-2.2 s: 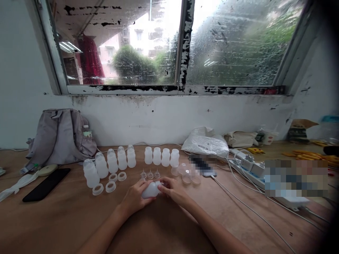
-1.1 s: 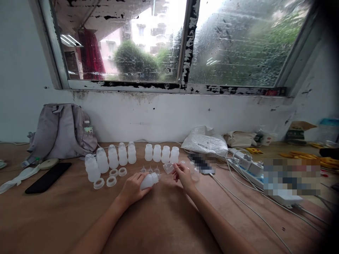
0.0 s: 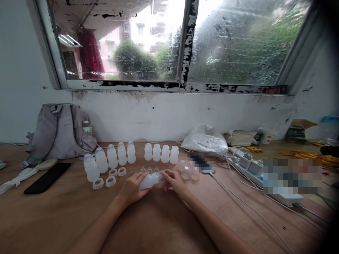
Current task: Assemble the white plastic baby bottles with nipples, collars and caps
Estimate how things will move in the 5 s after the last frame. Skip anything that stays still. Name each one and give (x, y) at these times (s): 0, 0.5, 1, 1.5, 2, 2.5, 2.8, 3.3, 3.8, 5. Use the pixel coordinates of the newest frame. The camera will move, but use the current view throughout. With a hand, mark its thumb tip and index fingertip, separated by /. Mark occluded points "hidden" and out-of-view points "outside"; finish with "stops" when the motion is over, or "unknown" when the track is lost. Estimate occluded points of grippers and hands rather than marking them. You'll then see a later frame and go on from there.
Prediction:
white baby bottle with nipple: (150, 181) (151, 183) (156, 179) (155, 181) (141, 151) stops
white collar ring: (98, 183) (98, 183) (98, 183) (98, 183) (98, 183) (98, 183) (98, 183) (115, 179) (130, 174) (129, 167)
clear bottle cap: (159, 176) (158, 178) (159, 165) (154, 168) hidden hidden hidden hidden hidden hidden
left hand: (150, 188)/(150, 174) (152, 190)/(152, 176) (153, 186)/(151, 169) (154, 173)/(150, 159) (143, 138)/(140, 136) (142, 142)/(139, 138) (130, 152)/(131, 149) (117, 190)/(118, 181) (134, 176)/(134, 174) (130, 170)/(131, 170)
right hand: (162, 172)/(160, 175) (161, 172)/(159, 177) (161, 177)/(157, 170) (162, 172)/(158, 172) (161, 172)/(159, 173) (160, 173)/(158, 174) (160, 174)/(158, 175) (160, 175)/(158, 176) (162, 174)/(160, 174) (158, 180)/(155, 177)

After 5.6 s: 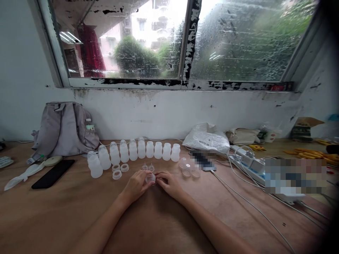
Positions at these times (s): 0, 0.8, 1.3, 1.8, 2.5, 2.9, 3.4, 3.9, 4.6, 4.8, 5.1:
white baby bottle: (150, 150) (150, 150) (150, 150) (150, 150) (151, 150) (151, 160) (153, 176) (147, 177) stops
white collar ring: (150, 178) (150, 183) (153, 182) (159, 177) (167, 170) (166, 163) (163, 166) (157, 172) (157, 173) stops
clear silicone nipple: (153, 178) (151, 182) (151, 181) (157, 177) (163, 171) (166, 163) (164, 167) (162, 172) (161, 172) (161, 172) (162, 175)
left hand: (153, 182)/(152, 175) (155, 188)/(154, 178) (152, 175)/(154, 178) (155, 181)/(159, 178) (152, 147)/(153, 144) (152, 155)/(154, 154) (155, 181)/(151, 170) (148, 182)/(150, 170) (148, 183)/(149, 170) (147, 182)/(149, 170) (149, 184)/(151, 172)
right hand: (158, 180)/(153, 180) (161, 178)/(157, 180) (157, 184)/(153, 179) (160, 179)/(160, 177) (168, 173)/(163, 169) (168, 164)/(166, 159) (166, 168)/(164, 163) (163, 172)/(162, 167) (164, 171)/(162, 170) (164, 170)/(164, 170) (164, 168)/(169, 178)

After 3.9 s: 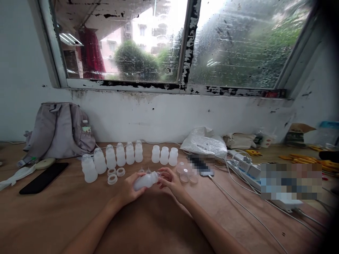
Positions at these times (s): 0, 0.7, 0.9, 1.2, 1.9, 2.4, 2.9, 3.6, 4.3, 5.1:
white baby bottle: (143, 182) (143, 183) (143, 183) (143, 185) (145, 184) (149, 185) (147, 182) (145, 182) (145, 186) (152, 179)
clear bottle cap: (181, 167) (181, 167) (181, 167) (181, 167) (181, 167) (181, 167) (180, 166) (160, 174) (156, 180) (159, 169)
left hand: (145, 187)/(147, 175) (144, 188)/(146, 175) (144, 188)/(146, 175) (145, 190)/(147, 177) (147, 189)/(148, 177) (152, 191)/(151, 177) (148, 190)/(149, 175) (147, 190)/(148, 174) (147, 194)/(148, 179) (153, 189)/(152, 173)
right hand: (160, 177)/(160, 171) (161, 176)/(159, 175) (161, 175)/(161, 175) (161, 173)/(166, 183) (161, 174)/(162, 179) (159, 176)/(158, 177) (179, 165)/(180, 166) (166, 173)/(165, 170) (161, 180)/(158, 175) (162, 173)/(159, 163)

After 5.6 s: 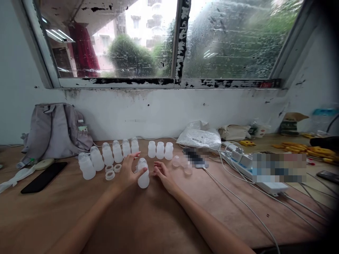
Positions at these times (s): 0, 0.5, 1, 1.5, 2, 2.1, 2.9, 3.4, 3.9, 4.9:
white baby bottle: (143, 175) (143, 144) (144, 148) stops
white collar ring: (110, 175) (110, 175) (110, 175) (110, 175) (123, 171) (132, 167) (148, 177) (147, 176) (148, 171) (151, 176)
left hand: (145, 168)/(142, 155) (144, 136)/(144, 132) (146, 140)/(144, 136) (134, 152)/(134, 149) (125, 172)/(124, 173) (134, 169)/(133, 168) (152, 183)/(152, 170) (145, 171)/(146, 175) (144, 170)/(146, 166) (143, 186)/(150, 172)
right hand: (156, 167)/(154, 163) (156, 167)/(155, 165) (156, 169)/(154, 168) (154, 172)/(150, 170) (146, 176)/(142, 170) (147, 174)/(143, 173) (155, 163)/(152, 171) (154, 166)/(150, 167) (150, 171)/(150, 170) (154, 175)/(151, 170)

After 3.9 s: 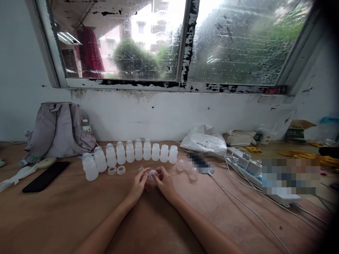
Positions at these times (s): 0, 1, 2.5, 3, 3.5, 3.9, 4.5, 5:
white baby bottle: (155, 152) (155, 152) (156, 157) (155, 174) (155, 173) (153, 176) stops
white collar ring: (153, 174) (156, 180) (134, 165) (134, 166) (141, 169) (143, 173) stops
clear silicone nipple: (151, 174) (154, 180) (133, 165) (133, 164) (138, 169) (139, 172) stops
left hand: (148, 173)/(150, 170) (148, 191)/(154, 176) (132, 164)/(132, 164) (132, 165)/(133, 164) (138, 167)/(138, 168) (140, 168)/(139, 172) stops
right hand: (154, 174)/(155, 174) (158, 179)/(155, 173) (158, 155)/(157, 153) (157, 170)/(158, 160) (156, 179)/(154, 166) stops

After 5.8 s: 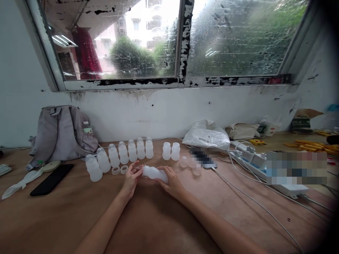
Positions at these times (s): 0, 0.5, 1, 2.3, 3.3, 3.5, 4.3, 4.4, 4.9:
white baby bottle: (157, 174) (158, 177) (158, 180) (150, 188) (148, 176) stops
white collar ring: (146, 171) (148, 170) (147, 173) hidden (146, 163) (152, 163) (159, 168) stops
clear silicone nipple: (142, 169) (143, 167) (143, 170) (132, 175) (146, 158) (154, 156) hidden hidden hidden
clear bottle cap: (191, 162) (191, 162) (191, 162) (191, 162) (191, 162) (184, 160) (165, 164) (164, 165) (164, 167)
left hand: (142, 168)/(139, 162) (143, 169)/(142, 163) (144, 170)/(145, 168) (145, 173)/(148, 175) (151, 173)/(152, 170) (153, 173)/(150, 167) (151, 172)/(150, 170) (151, 172)/(150, 170) (154, 173)/(151, 173)
right hand: (158, 179)/(157, 169) (159, 171)/(158, 177) (158, 173)/(157, 177) (148, 191)/(148, 184) (174, 163)/(173, 158) (182, 160)/(184, 154) (171, 162)/(169, 159) (170, 163)/(169, 160) (168, 165)/(167, 165)

